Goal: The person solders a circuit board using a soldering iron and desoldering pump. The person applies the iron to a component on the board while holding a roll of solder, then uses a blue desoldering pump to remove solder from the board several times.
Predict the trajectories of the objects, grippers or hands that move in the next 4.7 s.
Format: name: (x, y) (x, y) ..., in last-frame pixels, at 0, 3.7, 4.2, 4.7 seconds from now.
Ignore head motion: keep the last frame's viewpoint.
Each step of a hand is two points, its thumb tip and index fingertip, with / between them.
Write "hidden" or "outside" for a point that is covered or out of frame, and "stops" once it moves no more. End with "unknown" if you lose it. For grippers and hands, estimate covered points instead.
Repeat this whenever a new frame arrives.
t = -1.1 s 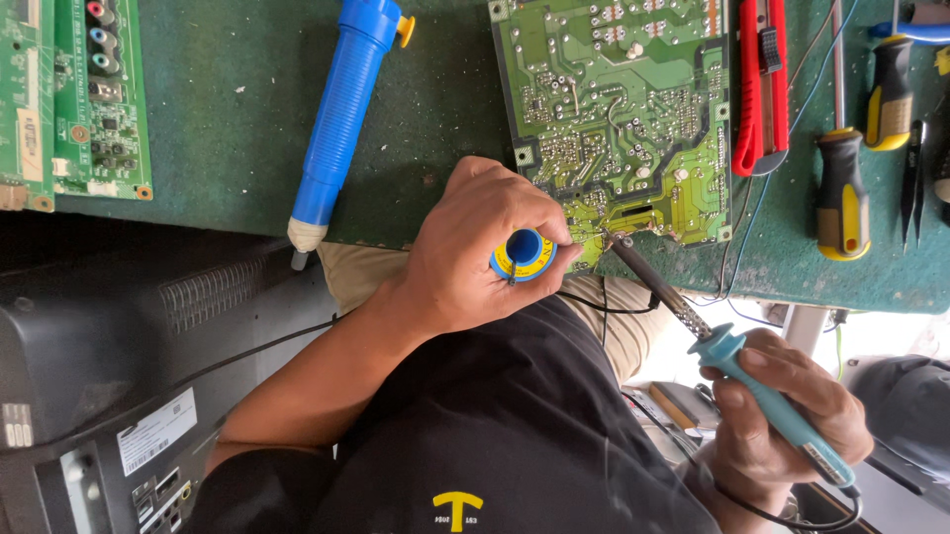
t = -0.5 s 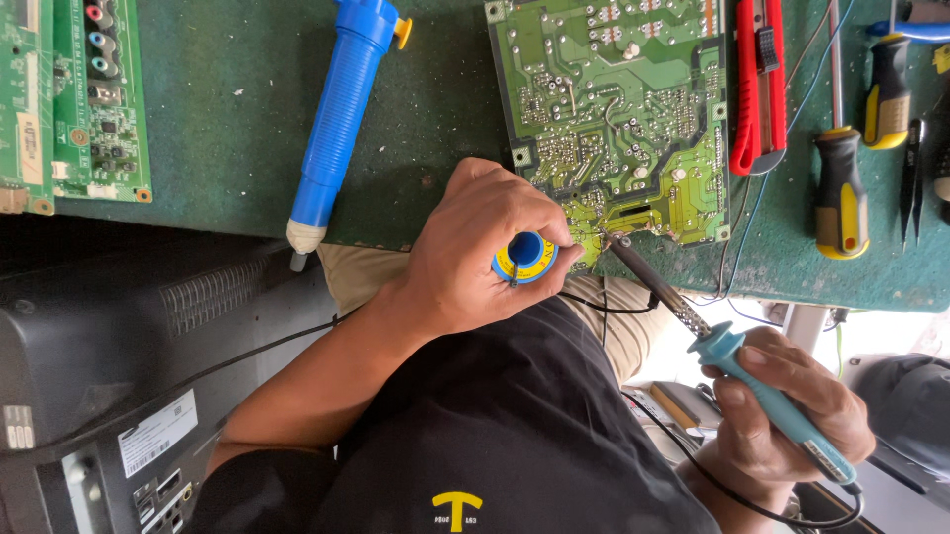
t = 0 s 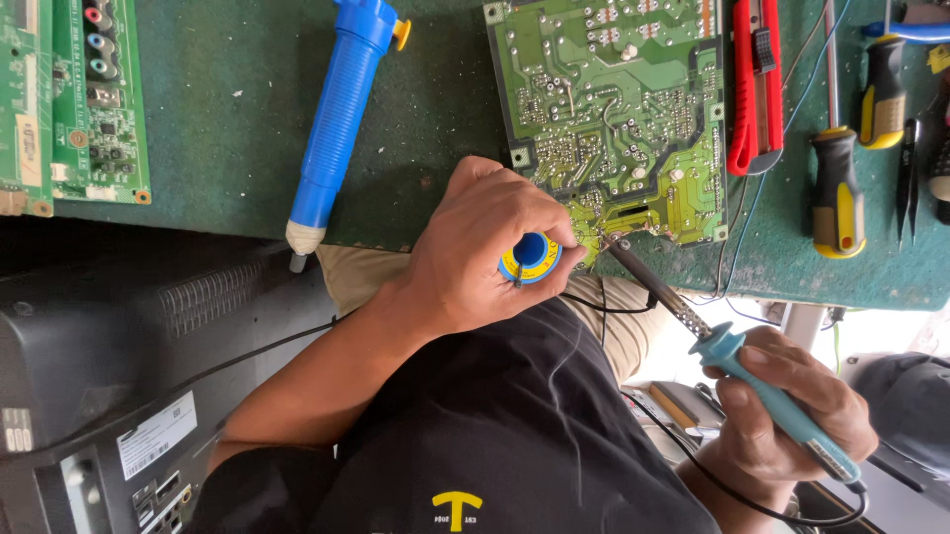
teal soldering iron: (724, 352) (810, 343) (914, 522) (862, 442)
blue and yellow solder spool: (528, 257) hidden hidden (420, 149)
blue desoldering pump with yellow plunger: (350, 77) hidden hidden (596, 352)
right hand: (730, 383)/(755, 358) (835, 381)/(812, 339) outside/(889, 491) (901, 528)/(842, 445)

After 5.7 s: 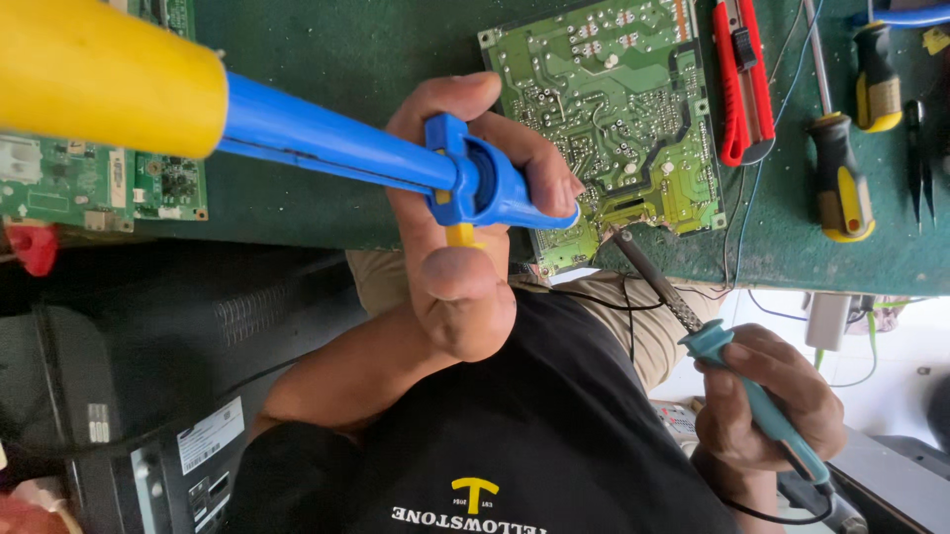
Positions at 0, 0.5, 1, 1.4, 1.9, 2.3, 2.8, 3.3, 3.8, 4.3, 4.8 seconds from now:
teal soldering iron: (712, 346) (702, 339) (702, 339) (699, 340) (785, 367) (915, 336) (737, 354) (745, 339) (707, 335) stops
blue desoldering pump with yellow plunger: (472, 181) (494, 185) (529, 175) (549, 173) (587, 179) (559, 166) (633, 362) (432, 156) (505, 181) (547, 205) (554, 206)
left hand: (446, 269)/(488, 98) (505, 276)/(518, 102) (564, 277)/(564, 93) (582, 266)/(582, 98) (621, 253)/(624, 149) (606, 222)/(594, 146) (679, 464)/(662, 347) (309, 184)/(505, 75) (508, 281)/(528, 88) (585, 304)/(577, 113) (594, 310)/(583, 116)
right hand: (729, 369)/(738, 355) (717, 359)/(726, 350) (718, 360)/(727, 346) (710, 359)/(723, 347) (813, 398)/(821, 370) outside/(948, 358) (794, 437)/(789, 372) (773, 370)/(778, 347) (726, 358)/(731, 340) stops

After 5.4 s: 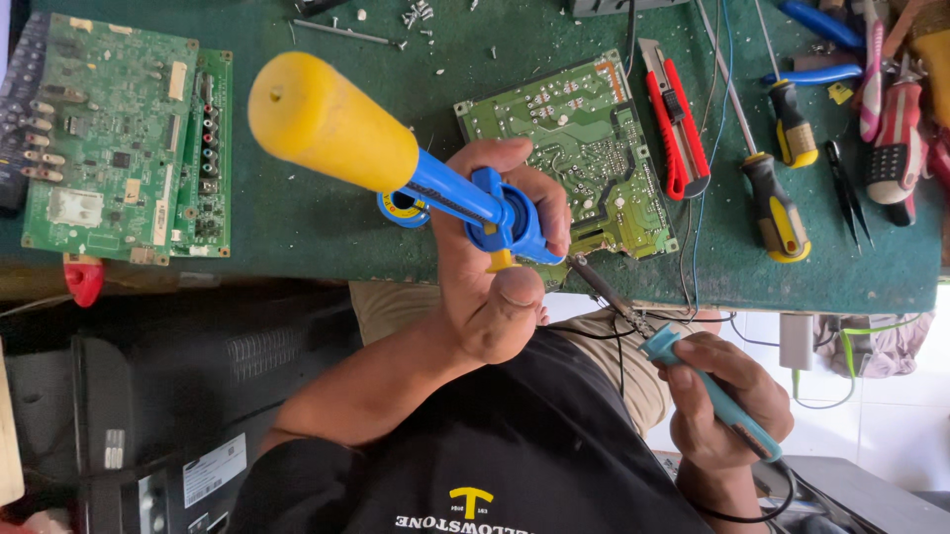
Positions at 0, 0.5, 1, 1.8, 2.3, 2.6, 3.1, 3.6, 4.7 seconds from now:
teal soldering iron: (665, 347) (663, 346) (661, 347) (868, 376) (856, 352) (875, 342) (701, 361) (694, 357) (692, 357)
blue and yellow solder spool: (404, 203) (404, 203) (404, 203) (404, 203) (404, 203) (404, 203) (404, 203) (395, 195) (522, 303)
blue desoldering pump with yellow plunger: (499, 217) (508, 220) (521, 235) (549, 373) (615, 401) (487, 263) (340, 153) (345, 162) (345, 162)
left hand: (526, 287)/(520, 157) (534, 287)/(527, 163) (556, 293)/(546, 183) (575, 446)/(554, 350) (648, 502)/(640, 380) (514, 322)/(480, 236) (335, 181)/(326, 123) (423, 207)/(390, 154) (534, 338)/(553, 271)
right hand: (678, 366)/(686, 351) (678, 367)/(686, 350) (679, 367)/(689, 353) (931, 478)/(914, 416) (908, 457)/(891, 380) (837, 326)/(860, 358) (735, 388)/(734, 370) (724, 380)/(727, 365) (726, 381)/(723, 367)

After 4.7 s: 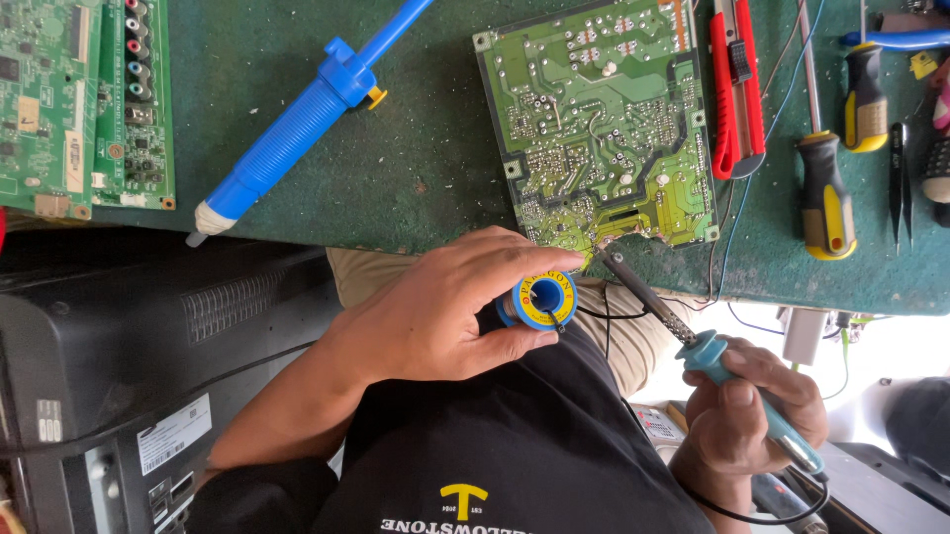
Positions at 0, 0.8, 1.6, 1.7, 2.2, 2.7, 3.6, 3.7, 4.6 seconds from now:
teal soldering iron: (705, 353) (699, 356) (699, 357) (699, 357) (696, 356) (687, 360) (674, 357) stops
blue and yellow solder spool: (540, 298) (545, 300) (554, 301) (554, 301) (448, 178) (433, 139) stops
blue desoldering pump with yellow plunger: (327, 101) (327, 101) (327, 101) (327, 101) (327, 101) (327, 95) (359, 199) (430, 232) (567, 245)
left hand: (551, 340)/(580, 262) (557, 341)/(583, 261) (565, 342)/(593, 263) (563, 342)/(590, 263) (472, 196)/(457, 131) (321, 112)/(329, 60) (233, 346)/(379, 105) (347, 400)/(455, 163) (615, 360)/(606, 178)
right hand: (741, 384)/(737, 367) (736, 389)/(730, 369) (732, 393)/(727, 368) (735, 392)/(727, 369) (730, 390)/(723, 366) (717, 396)/(715, 372) (696, 384)/(693, 368) stops

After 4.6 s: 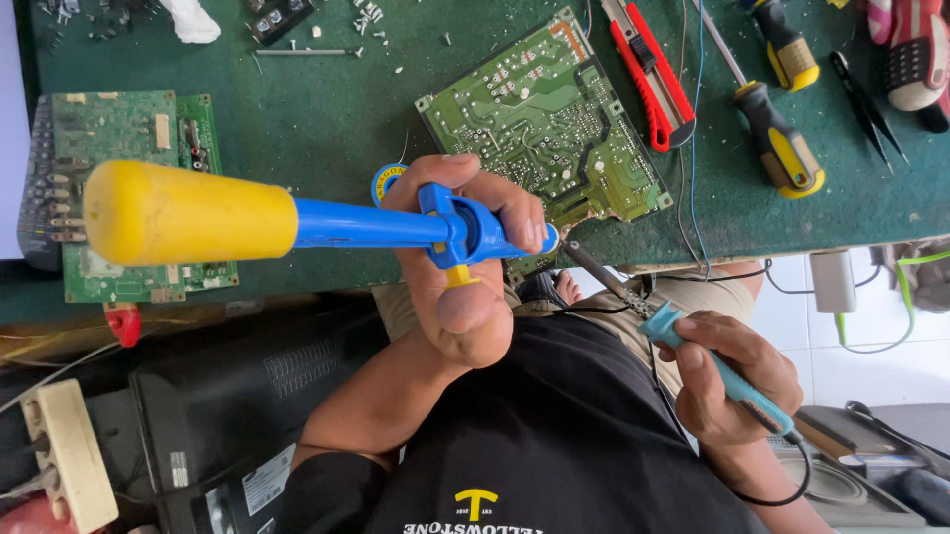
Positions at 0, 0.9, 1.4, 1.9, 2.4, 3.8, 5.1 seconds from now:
teal soldering iron: (667, 326) (855, 303) (713, 330) (749, 310) (703, 310) (720, 306) (839, 314)
blue desoldering pump with yellow plunger: (457, 231) (486, 267) (608, 364) (296, 224) (360, 215) (507, 212) (523, 314)
left hand: (472, 297)/(466, 175) (527, 344)/(516, 243) (651, 456)/(641, 341) (200, 261)/(312, 160) (328, 290)/(363, 166) (542, 260)/(525, 159) (554, 352)/(524, 289)
right hand: (691, 346)/(690, 332) (899, 333)/(907, 309) (772, 345)/(734, 342) (777, 325)/(792, 308) (730, 327)/(738, 310) (747, 332)/(754, 312) (828, 282)/(863, 314)

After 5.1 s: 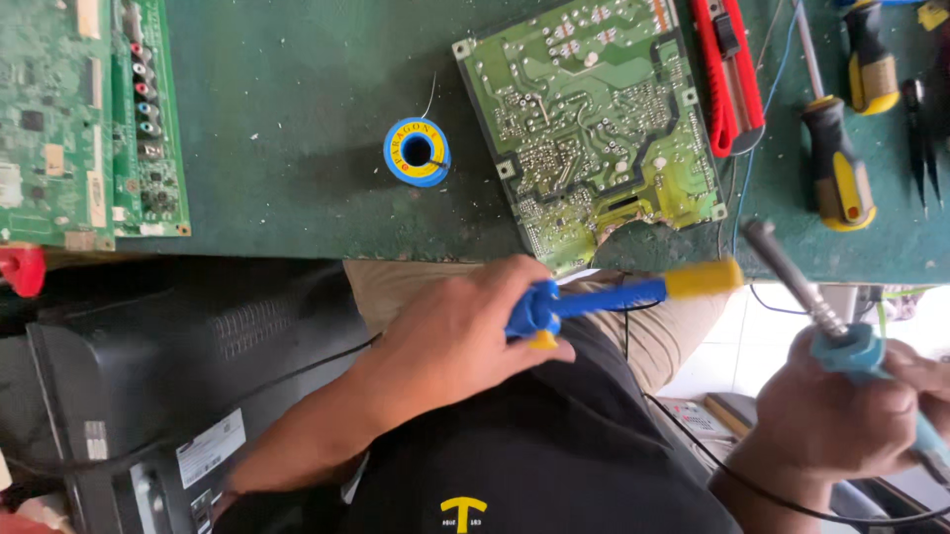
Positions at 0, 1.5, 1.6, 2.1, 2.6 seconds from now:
teal soldering iron: (849, 350) (724, 329) (718, 330) (706, 327) (701, 329)
blue desoldering pump with yellow plunger: (534, 310) (373, 262) (394, 273) (562, 283) (621, 302)
left hand: (567, 358)/(540, 283) (287, 369)/(404, 212) (322, 402)/(407, 213) (540, 447)/(572, 215) (631, 448)/(637, 223)
right hand: (851, 320)/(867, 352) (758, 349)/(758, 336) (753, 350)/(751, 335) (730, 340)/(734, 328) (722, 346)/(726, 328)

